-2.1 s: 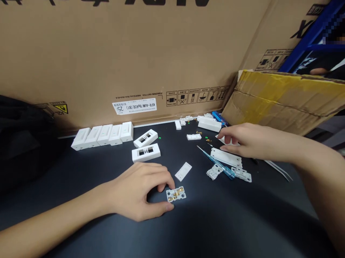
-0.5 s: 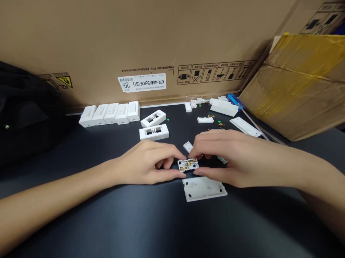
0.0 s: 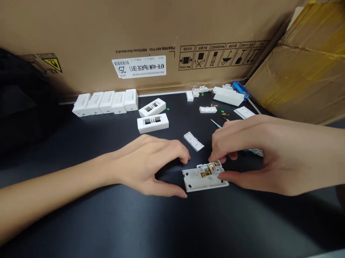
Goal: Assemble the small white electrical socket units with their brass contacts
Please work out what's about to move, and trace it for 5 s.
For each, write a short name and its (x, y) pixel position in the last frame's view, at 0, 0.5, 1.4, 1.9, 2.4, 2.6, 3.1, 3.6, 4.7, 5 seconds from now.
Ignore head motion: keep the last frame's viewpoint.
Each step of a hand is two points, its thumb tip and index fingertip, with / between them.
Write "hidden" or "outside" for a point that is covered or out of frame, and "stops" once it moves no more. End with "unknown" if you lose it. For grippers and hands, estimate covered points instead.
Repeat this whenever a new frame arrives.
small white module with brass contacts: (210, 170) (202, 164) (189, 154) stops
white rocker button piece: (194, 141) (194, 141) (198, 135) (199, 132) stops
small white perforated module cover: (203, 90) (203, 90) (203, 90) (203, 90) (203, 90) (203, 90) (204, 89) (208, 91) (199, 123) (202, 127)
left hand: (186, 197)/(184, 164) (182, 188)/(187, 173) (181, 160)/(186, 159) (181, 160)/(186, 159) (181, 159)/(186, 158) (182, 160)/(186, 159) (182, 160)/(185, 158) (182, 159)/(184, 158) (182, 160)/(185, 158) (181, 161)/(180, 152)

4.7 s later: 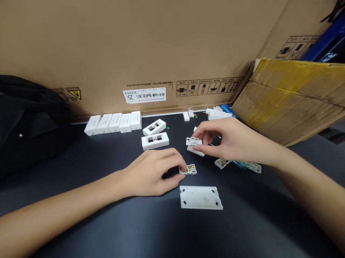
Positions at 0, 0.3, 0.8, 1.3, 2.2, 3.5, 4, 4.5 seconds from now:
small white perforated module cover: (194, 142) (197, 145) (187, 153) (186, 154) (187, 159) (187, 170) (188, 168) (189, 166)
left hand: (181, 175)/(183, 173) (180, 176)/(179, 168) (178, 158)/(174, 153) (177, 157)/(179, 154) (178, 177)/(177, 160) (181, 175)/(179, 172) (181, 175)/(177, 178) (182, 173)/(175, 177)
right hand: (193, 148)/(195, 143) (197, 153)/(199, 148) (187, 162)/(188, 158) (186, 157)/(186, 157) (191, 161)/(193, 161) (189, 175)/(192, 173) (191, 175)/(205, 176) (192, 175)/(203, 174)

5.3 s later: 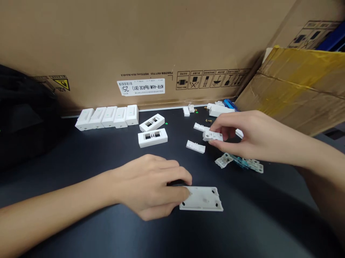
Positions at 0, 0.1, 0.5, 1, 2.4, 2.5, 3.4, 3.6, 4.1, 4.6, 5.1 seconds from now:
small white module with brass contacts: (213, 137) (213, 136) (213, 137) (204, 151) (194, 173) (195, 173) (185, 182) stops
white rectangular base plate: (201, 199) (198, 199) (190, 171) (189, 169) (189, 176) (190, 176) (184, 184) stops
small white perforated module cover: (213, 135) (213, 134) (213, 135) (204, 149) (193, 172) (194, 171) (185, 181) stops
small white perforated module piece: (224, 161) (224, 161) (224, 161) hidden hidden hidden (225, 161) (221, 158) (223, 139) (235, 145) hidden
white slotted switch housing: (153, 138) (153, 138) (153, 138) (153, 138) (153, 138) (153, 138) (153, 138) (153, 138) (153, 138) (155, 137) (175, 153)
left hand: (175, 195)/(183, 195) (173, 189)/(180, 195) (174, 168)/(176, 170) (172, 175)/(175, 179) (169, 171)/(181, 172) (168, 171)/(179, 174) (179, 183)/(169, 189) (178, 185)/(170, 191) (179, 186)/(185, 190) (160, 142)/(160, 136) (167, 158)/(181, 151)
right hand: (210, 143)/(216, 142) (211, 141)/(217, 140) (212, 143)/(215, 139) (205, 156)/(201, 153) (199, 178)/(207, 178) (197, 179)/(202, 178) (224, 169)/(223, 163) (218, 165)/(220, 160) (217, 144)/(232, 142) (217, 136)/(224, 138) (199, 146)/(194, 145)

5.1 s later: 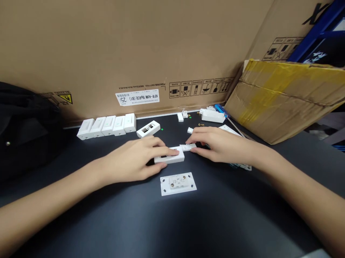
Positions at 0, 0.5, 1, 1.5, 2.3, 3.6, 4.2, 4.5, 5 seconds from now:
white rocker button piece: (188, 147) (187, 144) (195, 151) (195, 150) (175, 153) (173, 155) (171, 155) stops
left hand: (163, 161)/(175, 154) (166, 164)/(167, 160) (167, 164)/(170, 159) (168, 165)/(172, 152) (167, 166)/(165, 153) (168, 168)/(162, 163) (164, 166)/(174, 156) (164, 166)/(173, 158) (165, 167)/(162, 159)
right hand: (192, 149)/(188, 147) (193, 143)/(182, 139) (200, 141)/(184, 138) (200, 152)/(198, 151) (183, 156)/(181, 159) (183, 156)/(182, 165) (204, 131)/(202, 131) (212, 129)/(209, 130) (212, 135)/(205, 134)

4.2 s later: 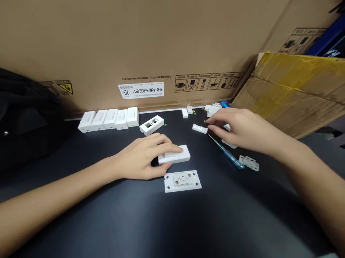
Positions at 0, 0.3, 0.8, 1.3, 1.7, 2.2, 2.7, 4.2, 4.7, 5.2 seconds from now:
white rocker button piece: (175, 152) (173, 152) (173, 153) (165, 156) (163, 154) (164, 148) (163, 149) (175, 153) (171, 152) (171, 150)
white slotted switch housing: (174, 155) (173, 156) (173, 155) (166, 154) (165, 153) (166, 146) (164, 146) (170, 150) (166, 149) (166, 148)
left hand: (168, 163)/(179, 152) (168, 163)/(177, 154) (168, 163)/(166, 155) (160, 161)/(175, 147) (164, 158)/(173, 146) (172, 155)/(174, 141) (171, 155)/(167, 142) (175, 166)/(183, 131) (175, 167)/(181, 127) (176, 162)/(181, 123)
right hand: (210, 128)/(208, 128) (218, 126)/(215, 128) (218, 132)/(210, 131) (222, 130)/(215, 129) (215, 130)/(210, 131) (221, 131)/(214, 131) (220, 131)/(214, 133) (183, 142)/(203, 137) (178, 146)/(197, 143) (176, 147)/(195, 146)

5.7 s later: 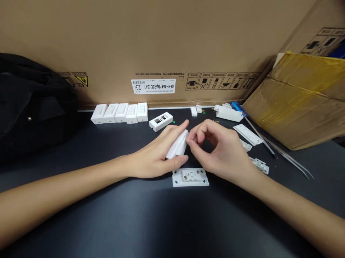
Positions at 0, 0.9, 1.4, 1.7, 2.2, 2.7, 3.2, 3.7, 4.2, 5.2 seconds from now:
white rectangular base plate: (190, 178) (190, 178) (190, 178) (190, 178) (190, 178) (190, 178) (190, 178) (190, 178) (192, 176) (184, 159)
white rocker button piece: (181, 147) (180, 141) (180, 140) (180, 141) (178, 146) (179, 146) (180, 147) (205, 145) (217, 158) (205, 158)
white slotted switch housing: (177, 145) (178, 140) (177, 141) (179, 143) (177, 148) (178, 149) (180, 149) (205, 148) (212, 160) (199, 158)
tiny green indicator piece: hidden hidden (187, 136) (188, 137) (187, 141) (186, 145) (187, 145) (213, 144) hidden hidden
left hand: (189, 160)/(194, 121) (195, 149)/(188, 118) (191, 146)/(188, 121) (184, 143)/(189, 125) (184, 145)/(193, 138) (183, 145)/(192, 137) (185, 144)/(190, 136) (185, 161)/(182, 138) (181, 184)/(185, 156) (187, 177)/(181, 141)
right hand: (188, 142)/(203, 144) (192, 136)/(209, 143) (193, 137)/(195, 144) (198, 141)/(191, 144) (194, 152)/(185, 148) (192, 152)/(190, 152) (190, 154)/(191, 150) (213, 154)/(209, 141) (220, 167)/(214, 160) (204, 170)/(197, 161)

